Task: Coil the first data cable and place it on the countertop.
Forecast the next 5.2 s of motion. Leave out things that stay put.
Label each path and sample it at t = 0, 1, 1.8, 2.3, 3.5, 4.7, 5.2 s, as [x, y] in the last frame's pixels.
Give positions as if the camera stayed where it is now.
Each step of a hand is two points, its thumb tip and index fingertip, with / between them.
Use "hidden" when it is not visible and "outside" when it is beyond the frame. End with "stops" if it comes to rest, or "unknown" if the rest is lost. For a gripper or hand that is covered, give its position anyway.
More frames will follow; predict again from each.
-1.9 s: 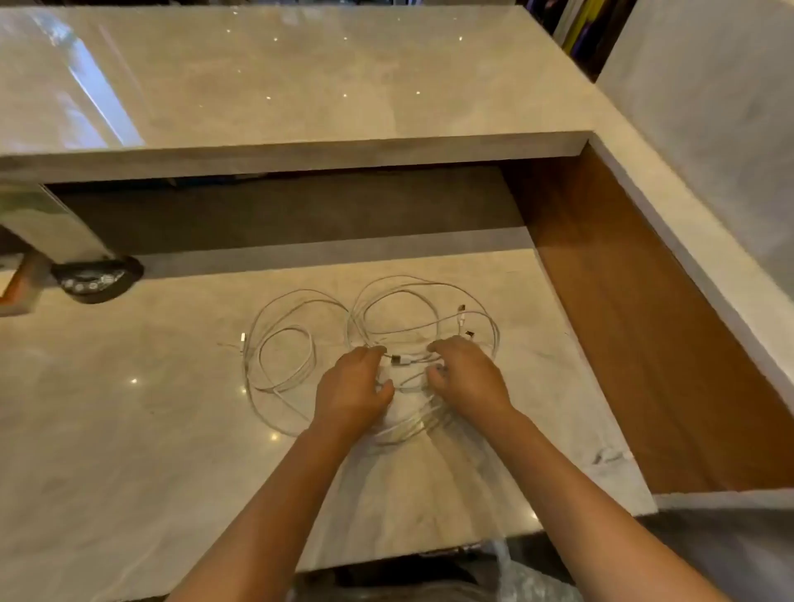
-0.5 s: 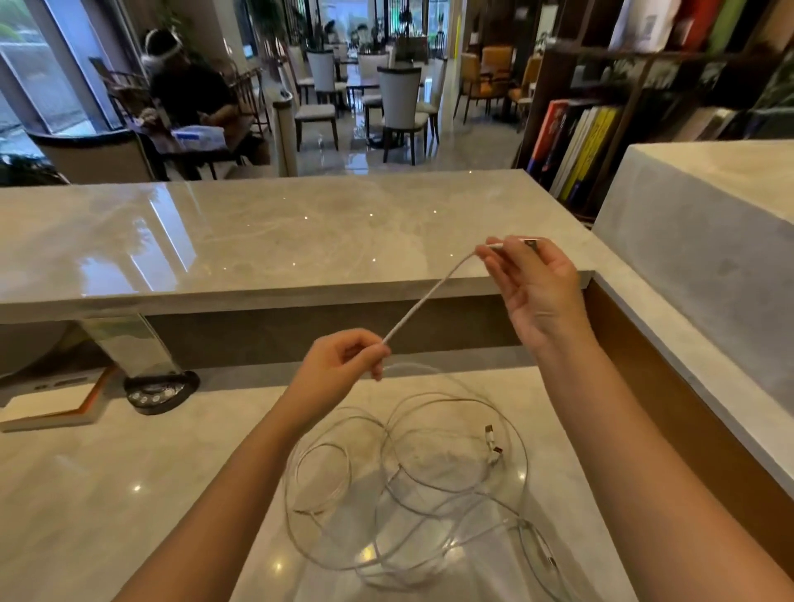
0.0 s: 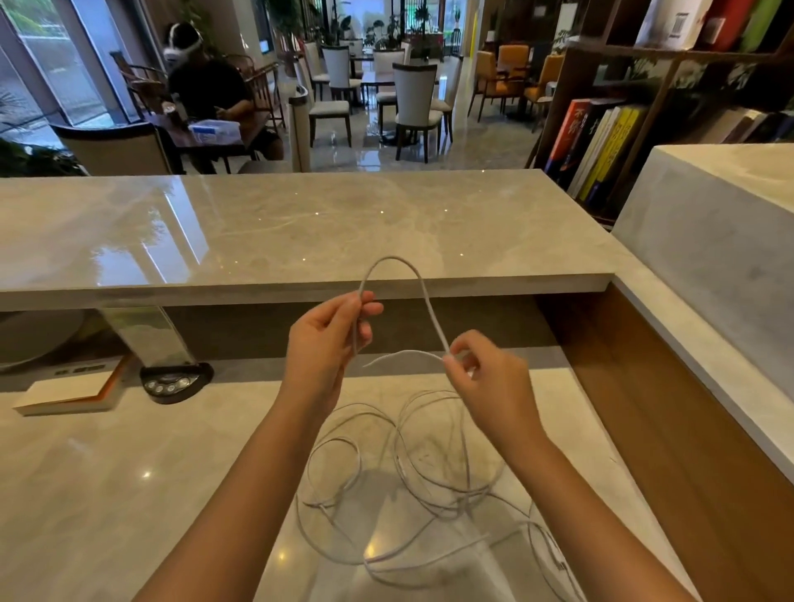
white USB data cable: [422, 292] [437, 395] [441, 422] [442, 412] [372, 344] [354, 372] [407, 418]
left hand: [360, 302]/[377, 297] [419, 385]/[429, 379] [427, 394]/[447, 393] [423, 371]/[445, 387] [367, 316]/[383, 310] [334, 329]/[347, 329] [381, 400]/[393, 407]
right hand: [446, 356]/[448, 358] [444, 352]/[446, 362] [444, 384]/[435, 406] [447, 374]/[439, 351] [395, 433]/[390, 432] [387, 475]/[385, 494] [456, 361]/[458, 381]

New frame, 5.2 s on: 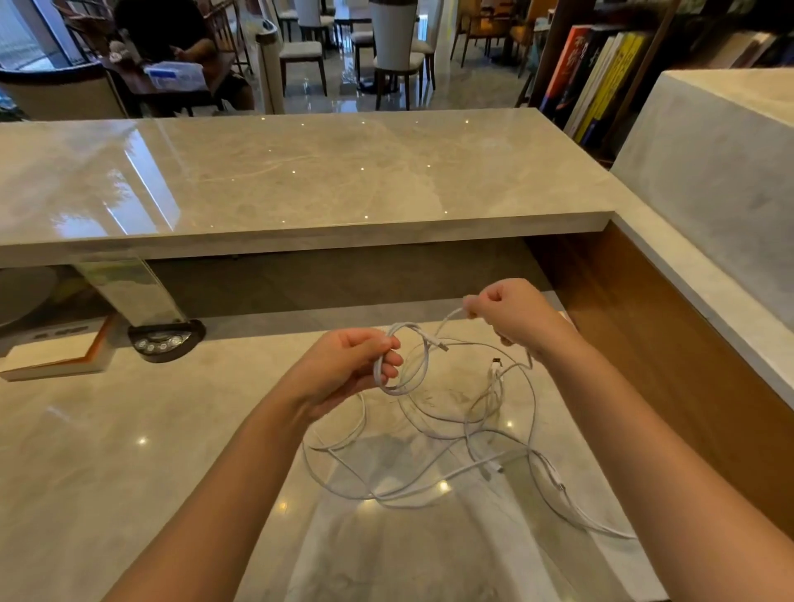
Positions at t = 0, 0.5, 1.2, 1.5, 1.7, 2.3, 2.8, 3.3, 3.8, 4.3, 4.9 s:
white USB data cable: [416, 357] [408, 357] [392, 360] [410, 373] [395, 374] [390, 374] [383, 371] [393, 353] [407, 371] [403, 378] [411, 368]
left hand: [389, 341]/[402, 347] [399, 344]/[422, 341] [366, 325]/[375, 329] [392, 355]/[402, 360] [396, 357]/[407, 357] [383, 360]/[398, 357] [375, 353]/[392, 346] [372, 348]/[376, 345] [378, 370]/[382, 366] [377, 372]/[379, 367] [385, 354]/[397, 352]
right hand: [462, 300]/[466, 319] [397, 353]/[397, 353] [479, 368]/[506, 380] [461, 316]/[458, 332] [425, 323]/[402, 335] [413, 329]/[393, 343] [396, 391]/[381, 353] [447, 388]/[436, 397] [441, 349]/[433, 334] [431, 361]/[411, 359] [422, 346]/[418, 345]

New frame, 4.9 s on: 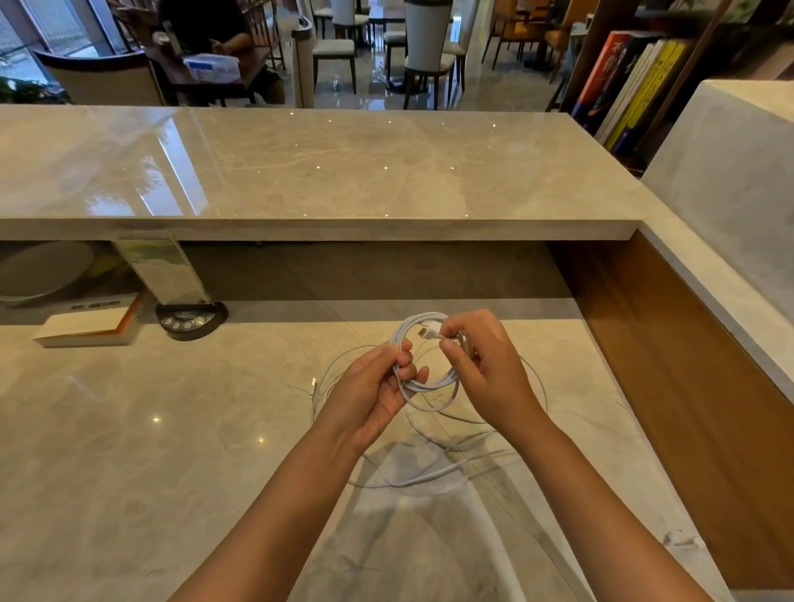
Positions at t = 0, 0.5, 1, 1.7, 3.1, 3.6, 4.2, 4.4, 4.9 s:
white USB data cable: [427, 360] [436, 346] [442, 369] [445, 375] [440, 416] [407, 399] [268, 392] [245, 398] [231, 407]
left hand: [402, 345]/[414, 344] [403, 338]/[417, 335] [414, 344]/[426, 352] [415, 350]/[412, 330] [434, 378]/[427, 372] [382, 385]/[395, 387] [241, 402]/[239, 396] [215, 414]/[219, 414] [200, 420]/[207, 416]
right hand: [439, 340]/[436, 339] [525, 293]/[526, 294] [471, 347]/[460, 352] [443, 357]/[431, 350] [443, 396]/[444, 390] [427, 382]/[428, 393] [289, 380]/[288, 375] [259, 376]/[256, 374] [252, 386]/[253, 385]

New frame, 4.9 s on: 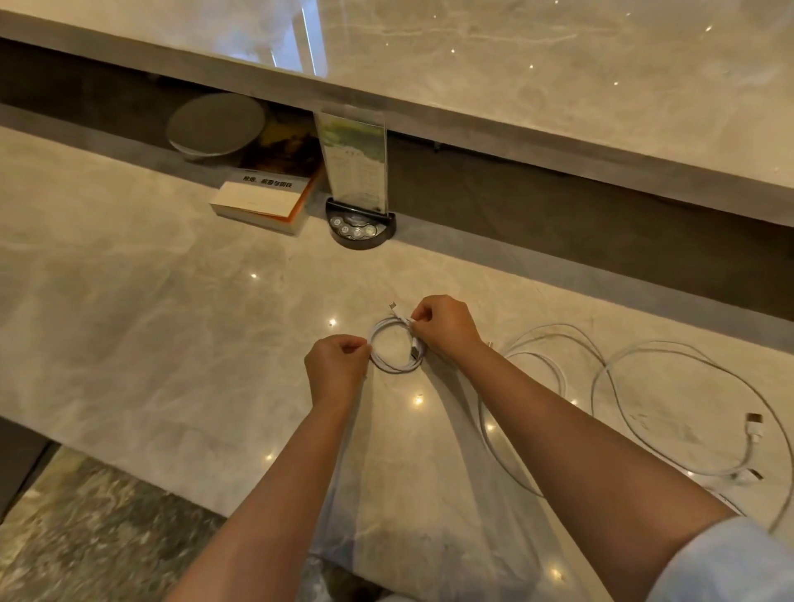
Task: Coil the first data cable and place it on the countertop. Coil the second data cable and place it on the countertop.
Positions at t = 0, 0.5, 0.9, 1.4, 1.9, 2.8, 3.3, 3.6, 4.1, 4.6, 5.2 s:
white USB data cable: [396, 344] [405, 343] [418, 358] stops
white USB data cable: [546, 385] [546, 385] [601, 515] [705, 414] [757, 210] outside outside [707, 309] [661, 390] [749, 355] [669, 368]
left hand: [365, 349]/[372, 347] [422, 365]/[414, 344] [596, 532]/[595, 506] [673, 392]/[688, 403] [774, 137]/outside outside [691, 470]/[709, 497] [687, 378]/[719, 396] [685, 342]/[721, 352] [697, 406]/[736, 449] [718, 365]/[747, 379]
right hand: [417, 325]/[415, 323] [511, 373]/[501, 361] [661, 533]/[641, 510] outside outside outside outside outside [718, 478]/[703, 488] outside [779, 489]/[725, 447]

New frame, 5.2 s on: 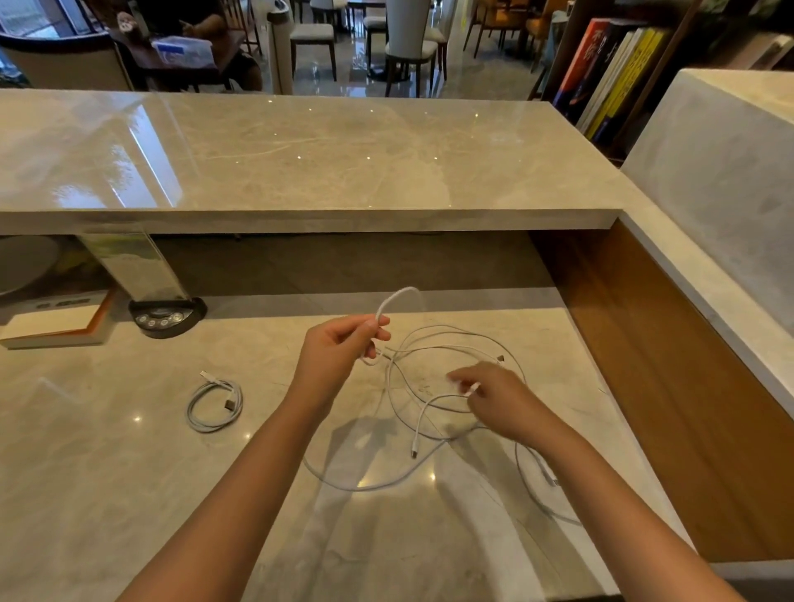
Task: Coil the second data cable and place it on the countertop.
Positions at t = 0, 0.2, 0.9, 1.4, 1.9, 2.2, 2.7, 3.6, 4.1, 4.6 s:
white USB data cable: [403, 341] [415, 397] [423, 392] [416, 386] [427, 387] [442, 379] [409, 337] [424, 377] [393, 370] [385, 376]
left hand: [378, 324]/[396, 326] [412, 365]/[429, 381] [408, 366]/[429, 372] [407, 348]/[423, 355] [400, 345]/[437, 357] [415, 350]/[442, 367] [392, 320]/[408, 321] [402, 387]/[414, 396] [391, 356]/[412, 356] [362, 351]/[365, 347]
right hand: [468, 393]/[440, 380] [429, 393]/[410, 390] [434, 368]/[418, 360] [437, 369]/[432, 348] [451, 344]/[436, 351] [459, 333]/[453, 334] [414, 397]/[392, 420] [463, 341]/[445, 355] [392, 400]/[395, 407] [450, 440]/[456, 450]

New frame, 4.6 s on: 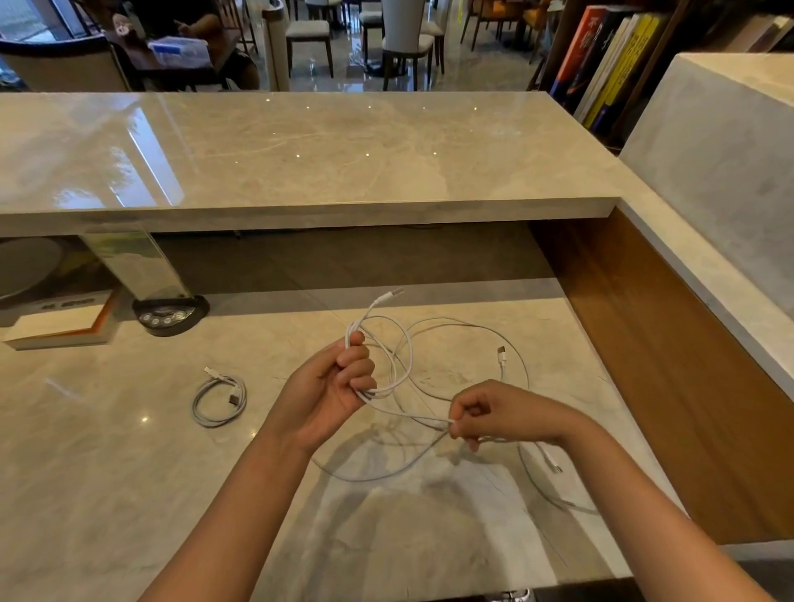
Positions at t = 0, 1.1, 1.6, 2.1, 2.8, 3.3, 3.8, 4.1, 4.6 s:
white USB data cable: [385, 366] [371, 367] [395, 371] [423, 364] [394, 349] [421, 387] [411, 404] [409, 381] [400, 373]
left hand: [362, 341]/[364, 337] [366, 354]/[381, 353] [378, 352]/[381, 353] [394, 348]/[405, 356] [362, 326]/[372, 330] [399, 371]/[415, 379] [392, 373]/[400, 382] [377, 361]/[381, 365] [366, 355]/[373, 360]
right hand: [451, 429]/[456, 438] [408, 447]/[377, 383] [405, 359]/[389, 359] [441, 332]/[435, 334] [481, 377]/[483, 388] [426, 316]/[424, 311] [421, 359]/[416, 370] [438, 338]/[432, 341] [460, 355]/[453, 361]

